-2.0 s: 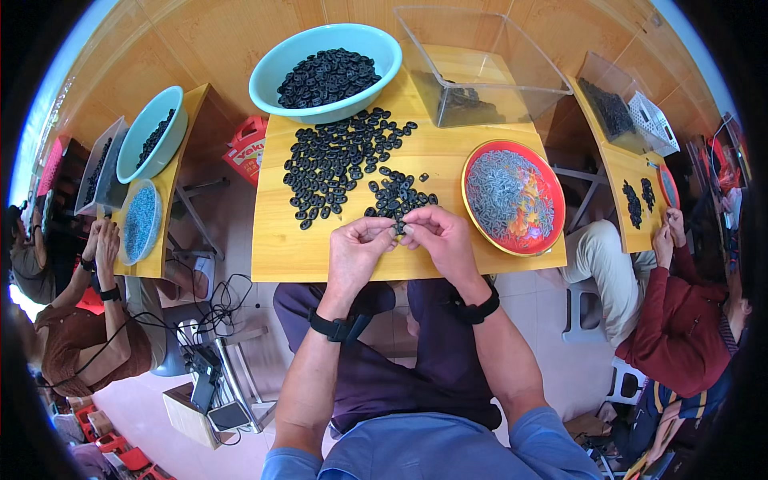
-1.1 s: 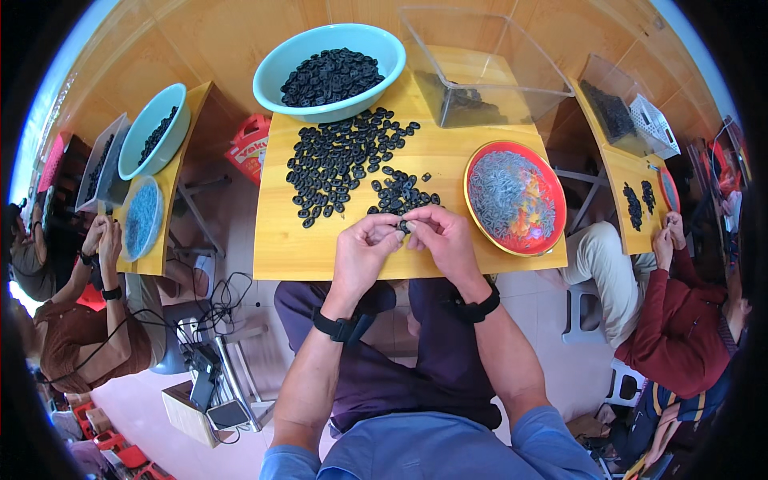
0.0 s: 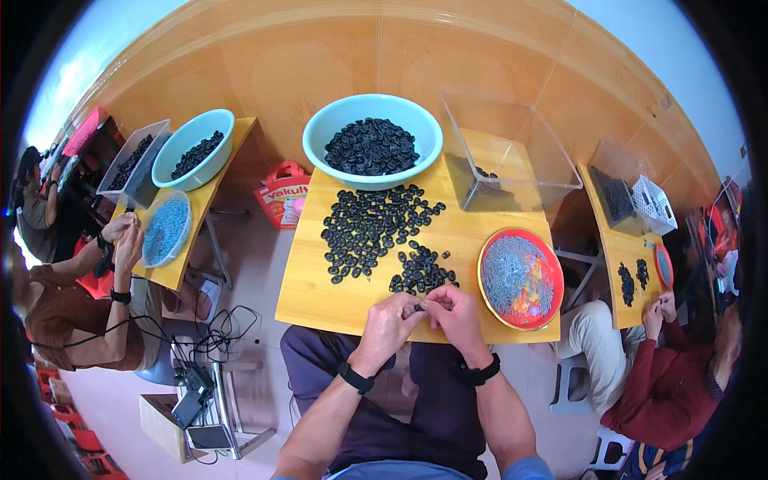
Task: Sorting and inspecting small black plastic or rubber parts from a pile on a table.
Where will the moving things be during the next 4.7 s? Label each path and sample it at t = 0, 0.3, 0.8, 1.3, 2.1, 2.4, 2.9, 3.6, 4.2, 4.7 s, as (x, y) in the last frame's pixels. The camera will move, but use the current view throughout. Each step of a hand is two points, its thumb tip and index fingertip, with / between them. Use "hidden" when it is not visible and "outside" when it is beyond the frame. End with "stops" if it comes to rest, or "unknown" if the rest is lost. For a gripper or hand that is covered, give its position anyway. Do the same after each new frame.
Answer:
small black plastic insert: hidden hidden hidden (396, 282) (407, 295) (412, 299) (405, 295) (407, 293) (411, 294) (412, 300)
left hand: (424, 313)/(419, 302) (424, 316)/(419, 300) (390, 281)/(385, 272) (398, 289)/(396, 282) (403, 293)/(402, 288) (407, 299)/(409, 296) stops
right hand: (424, 303)/(427, 302) (428, 304)/(428, 302) (438, 210)/(438, 194) (436, 300)/(433, 288) (408, 311)/(412, 308) (413, 303)/(417, 302) (457, 304)/(458, 299) (525, 301)/(522, 300) (433, 304)/(431, 299) (423, 302)/(425, 297)

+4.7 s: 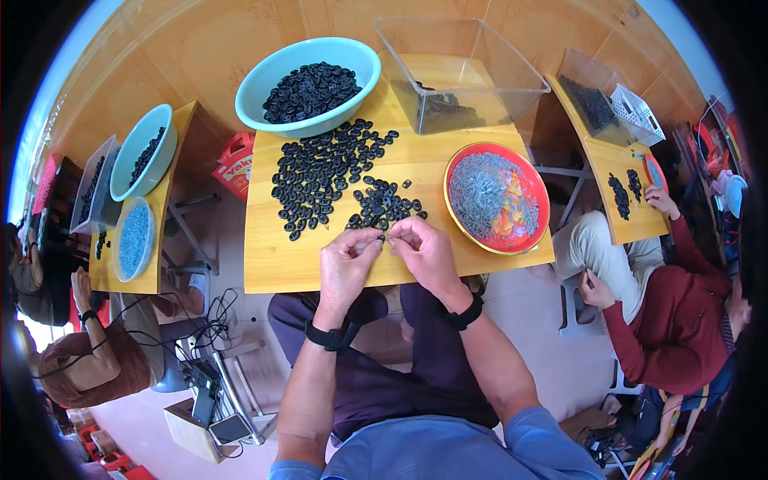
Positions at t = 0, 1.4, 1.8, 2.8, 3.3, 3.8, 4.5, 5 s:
small black plastic insert: (382, 239) (366, 227) (352, 223) (375, 234) (377, 232) (377, 232) (378, 232) hidden
black oval plastic shell: hidden hidden (376, 231) (391, 228) (386, 225) (385, 226) (383, 228) (382, 233)
left hand: (377, 242)/(375, 233) (366, 232)/(365, 223) (348, 226)/(346, 217) (370, 236)/(368, 228) (372, 235)/(371, 227) (372, 235)/(371, 229) (373, 235)/(374, 228) (379, 237)/(378, 228)
right hand: (393, 239)/(393, 233) (415, 223)/(414, 217) (383, 233)/(386, 226) (398, 229)/(396, 225) (394, 228)/(393, 225) (391, 230)/(389, 225) stops

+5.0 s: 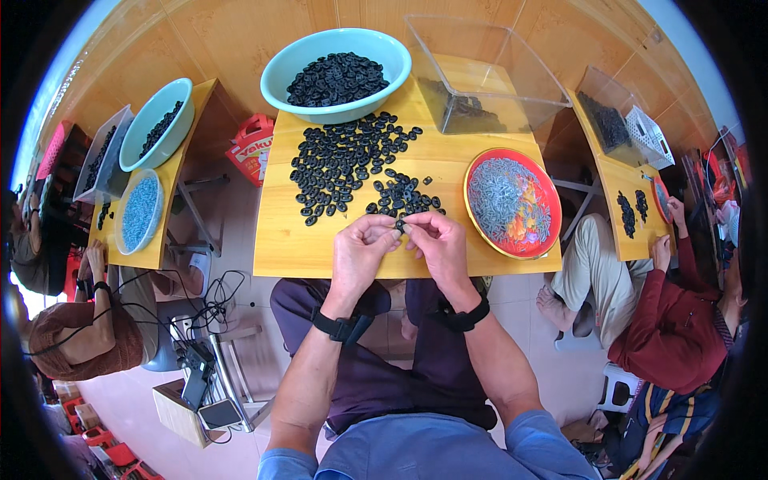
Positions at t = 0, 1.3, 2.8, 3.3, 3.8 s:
black oval plastic shell: (400, 226) (420, 232) hidden hidden hidden
left hand: (396, 230)/(395, 220) (405, 235)/(404, 221) (412, 240)/(406, 227) stops
right hand: (408, 226)/(405, 223) (428, 227)/(425, 224) (421, 232)/(422, 218) (426, 227)/(424, 217) (422, 238)/(425, 233)

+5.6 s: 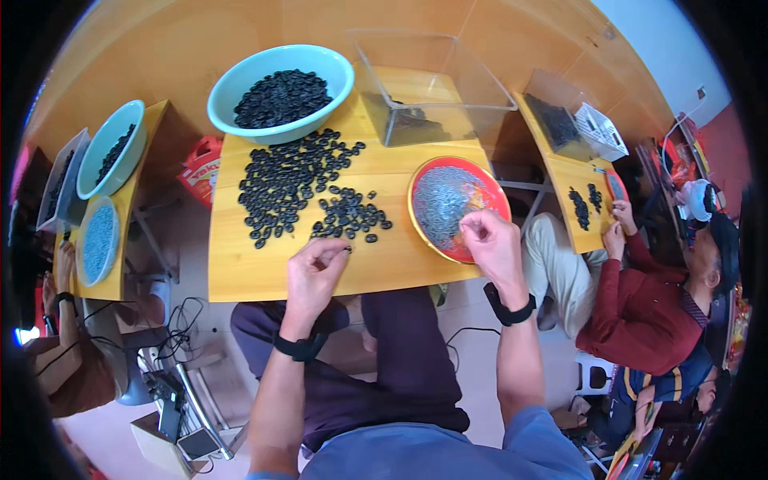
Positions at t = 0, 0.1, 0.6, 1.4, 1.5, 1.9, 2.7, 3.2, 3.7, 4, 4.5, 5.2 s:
black oval plastic shell: hidden hidden hidden hidden hidden hidden (369, 236) (364, 246) (350, 247) (357, 240) (355, 240) (349, 242)
tiny metal spring: hidden (416, 236) (354, 252) (356, 252) (357, 252) (352, 253) hidden hidden hidden hidden hidden hidden
right hand: (462, 229)/(461, 226) (424, 239)/(421, 233) (358, 253)/(360, 244) (361, 254)/(359, 246) (360, 256)/(359, 249) (358, 255)/(358, 252) (376, 240)/(376, 231) (366, 250)/(368, 241) (357, 246)/(353, 241) (362, 243)/(358, 235) (361, 247)/(356, 236) (356, 248)/(351, 238)

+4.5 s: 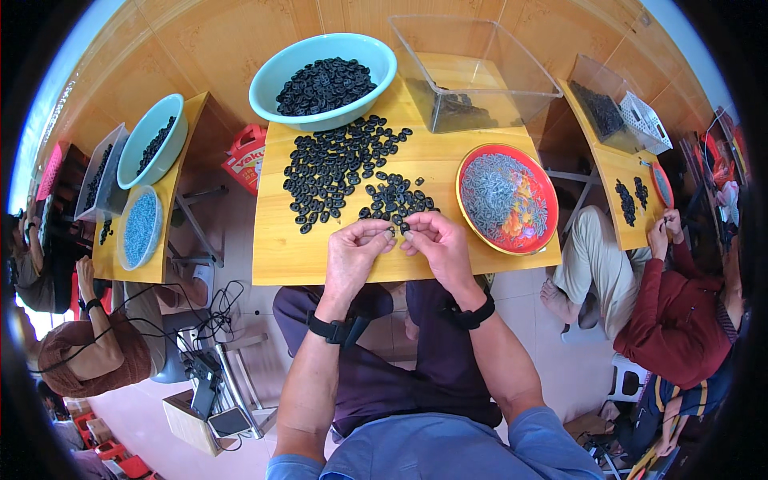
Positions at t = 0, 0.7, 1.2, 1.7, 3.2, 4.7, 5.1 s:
black oval plastic shell: (404, 227) (398, 228) (399, 228) (399, 236) (397, 240) (397, 243) (412, 245)
left hand: (388, 232)/(389, 224) (388, 233)/(390, 226) (390, 231)/(391, 226) (399, 243)/(396, 231) (403, 248)/(395, 235) (402, 245)/(396, 240) (394, 245)/(388, 219)

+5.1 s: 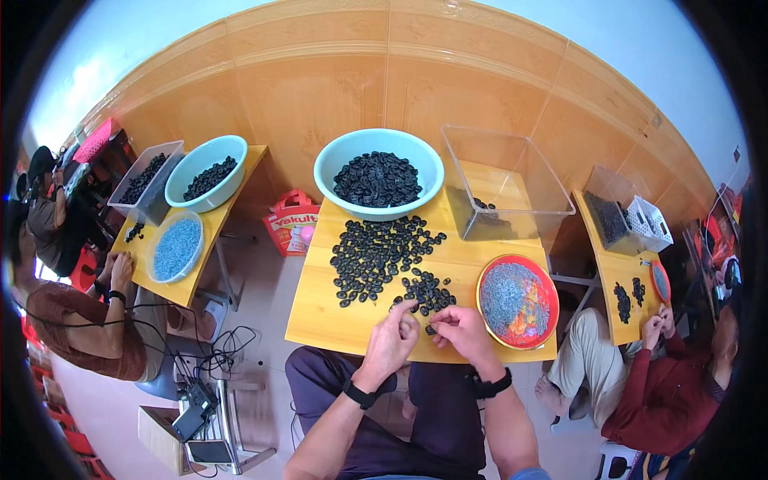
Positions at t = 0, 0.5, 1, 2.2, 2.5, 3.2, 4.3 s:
small black plastic part: hidden hidden (410, 312) (421, 307) (420, 310) (420, 312) (426, 315)
left hand: (415, 327)/(414, 304) (398, 307)/(398, 295) (409, 314)/(408, 303) (416, 314)/(412, 311) (414, 317)/(412, 316) (413, 318)/(410, 320) (415, 307)/(420, 297)
right hand: (434, 320)/(431, 321) (437, 287)/(433, 281) (432, 302)/(428, 295) (426, 308)/(426, 305) (427, 310)/(426, 307) (426, 312)/(424, 309) (439, 315)/(439, 313)

